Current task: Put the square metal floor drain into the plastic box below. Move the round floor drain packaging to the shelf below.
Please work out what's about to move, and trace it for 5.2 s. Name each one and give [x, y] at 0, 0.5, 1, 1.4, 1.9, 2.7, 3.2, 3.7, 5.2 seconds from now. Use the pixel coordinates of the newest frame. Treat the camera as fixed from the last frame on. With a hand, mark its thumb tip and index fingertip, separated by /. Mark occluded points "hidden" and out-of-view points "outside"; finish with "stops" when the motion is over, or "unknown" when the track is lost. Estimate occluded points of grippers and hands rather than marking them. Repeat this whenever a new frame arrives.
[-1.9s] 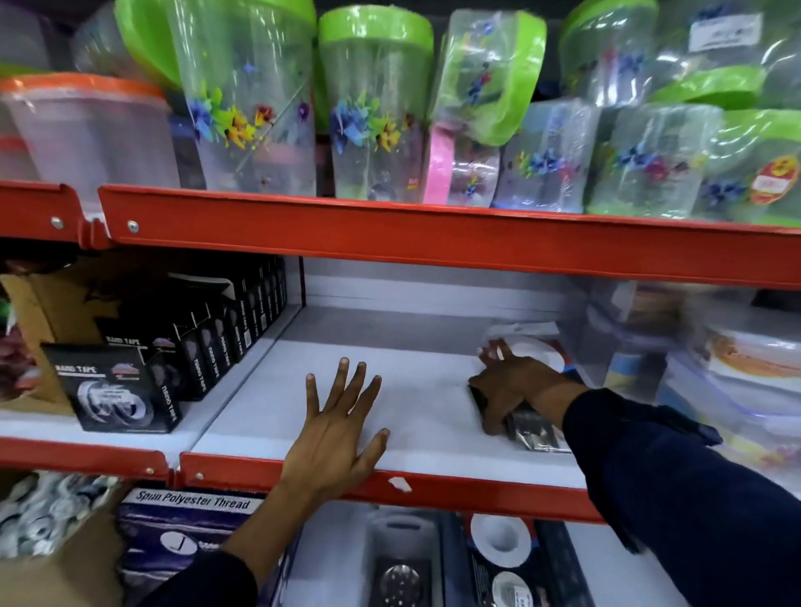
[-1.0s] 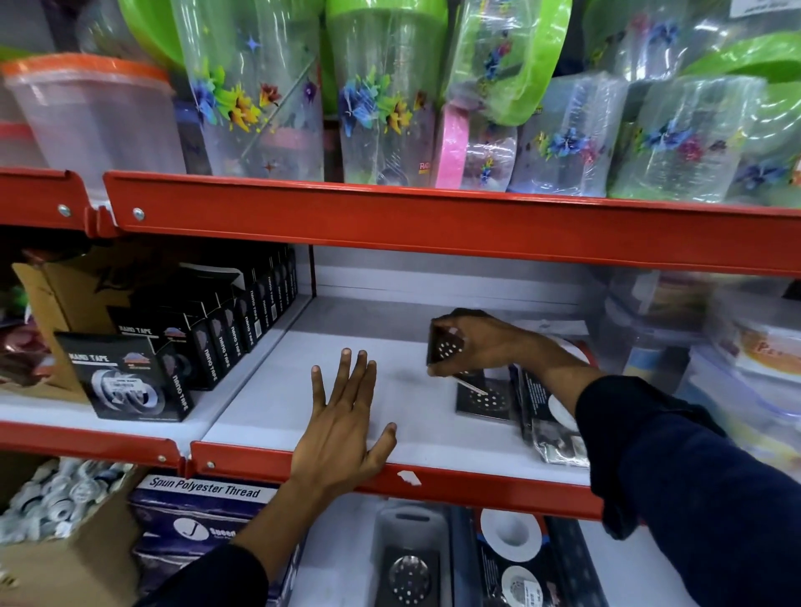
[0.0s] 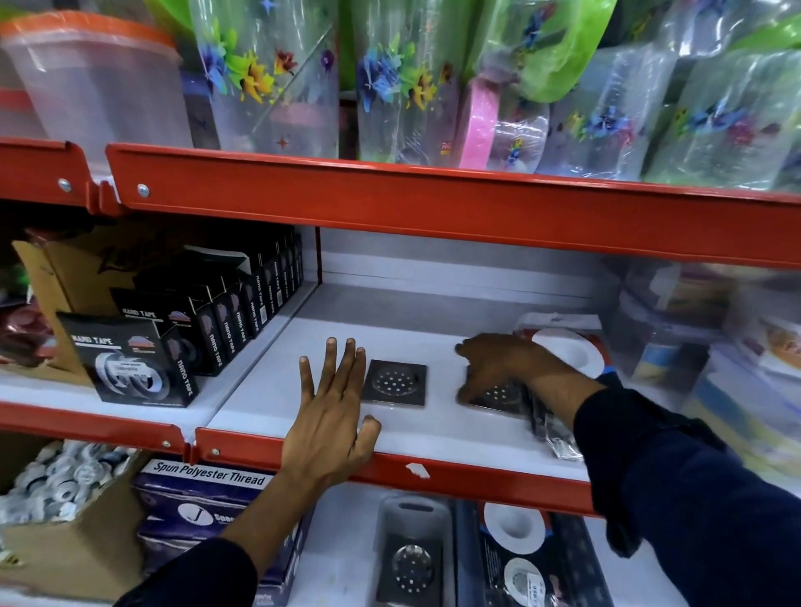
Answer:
square metal floor drain: [497, 393] [456, 361] [393, 377] [395, 380] [399, 382] [399, 382] [399, 382] [396, 383] [397, 389]
round floor drain package: [573, 386] [573, 386] [573, 386] [573, 386] [573, 386] [572, 382] [560, 401] stops
left hand: [368, 417]/[359, 350] [371, 416]/[359, 353] [369, 417]/[360, 352] [369, 420]/[363, 358] [531, 416]/[519, 369] [553, 403]/[536, 381] [513, 397]/[499, 371] [357, 399]/[347, 352] [350, 411]/[337, 363]
right hand: [459, 402]/[465, 360] [455, 393]/[465, 366] [390, 403]/[404, 387] [417, 390]/[422, 340] [588, 403]/[603, 361] [614, 406]/[630, 411] [603, 420]/[617, 402] [408, 403]/[411, 346] [403, 590]/[416, 521]

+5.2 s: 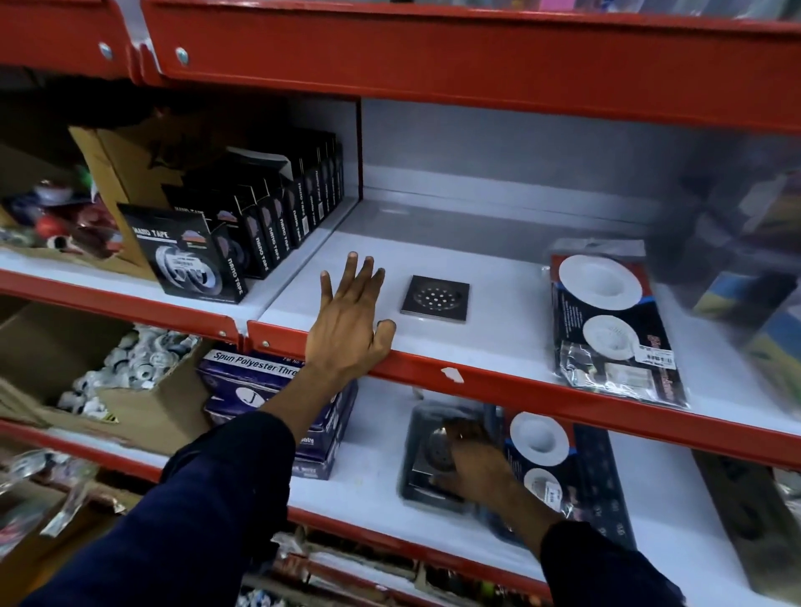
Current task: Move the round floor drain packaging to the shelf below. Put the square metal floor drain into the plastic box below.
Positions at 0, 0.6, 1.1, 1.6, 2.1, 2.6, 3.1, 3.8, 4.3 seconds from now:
square metal floor drain: [437, 298] [437, 298] [437, 298] [438, 293] [459, 445] [441, 461] [434, 470] [446, 471] [446, 471]
left hand: [389, 315]/[378, 271] [388, 315]/[375, 269] [385, 321]/[377, 271] [383, 319]/[377, 269] [388, 319]/[378, 270] [388, 317]/[379, 271] [385, 319]/[381, 274] [407, 320]/[395, 275] [567, 323]/[559, 325]
right hand: [429, 478]/[445, 426] [432, 452]/[430, 412] [432, 327]/[446, 284] [423, 315]/[447, 262] [445, 491]/[457, 389] [426, 483]/[444, 424] [425, 491]/[438, 440] [561, 335]/[570, 301] [661, 339]/[672, 352]

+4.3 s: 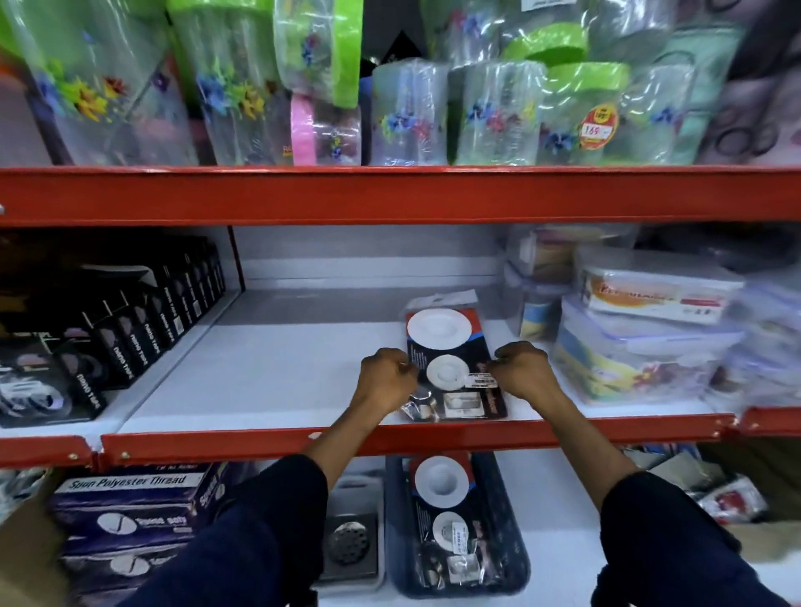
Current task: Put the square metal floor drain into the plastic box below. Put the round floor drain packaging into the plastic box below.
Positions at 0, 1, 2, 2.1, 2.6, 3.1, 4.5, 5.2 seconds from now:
round floor drain package: [447, 359] [468, 553] [453, 517] [453, 516] [457, 516] [457, 516] hidden hidden
round floor drain package: hidden [451, 366] [451, 366] [451, 366] [451, 366] [460, 344] [460, 526] [452, 515]
left hand: [412, 367]/[411, 370] outside/[421, 575] [430, 529]/[418, 508] [434, 525]/[427, 500] [428, 376]/[422, 358] [413, 370]/[417, 355] [417, 547]/[418, 531] [437, 537]/[430, 493]
right hand: [488, 365]/[501, 373] [542, 605]/[534, 581] [508, 513]/[500, 504] [520, 501]/[501, 486] [510, 365]/[505, 366] [505, 367]/[507, 345] [505, 565]/[504, 540] [473, 558]/[464, 509]

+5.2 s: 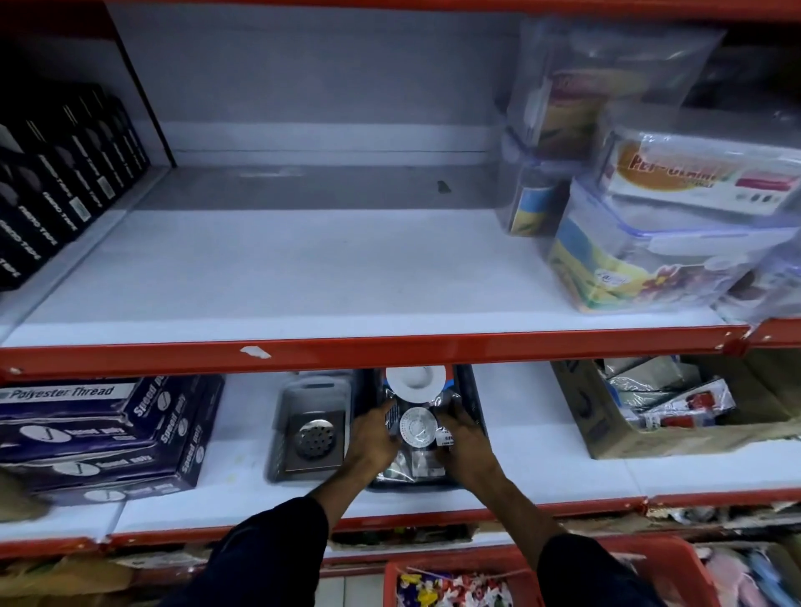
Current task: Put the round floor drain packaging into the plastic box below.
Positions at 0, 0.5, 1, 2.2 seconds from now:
square metal floor drain: [314, 439] [313, 438] [313, 438] [305, 478]
round floor drain package: [418, 417] [417, 417] [417, 418] [416, 436]
small gray plastic box: [312, 428] [309, 425] [318, 422] [309, 462]
left hand: [400, 439]/[396, 397] [335, 436]/[346, 413] [279, 468]/[301, 443] [295, 536]/[325, 513]
right hand: [436, 455]/[430, 411] [406, 436]/[394, 405] [322, 476]/[323, 452] [407, 533]/[390, 507]

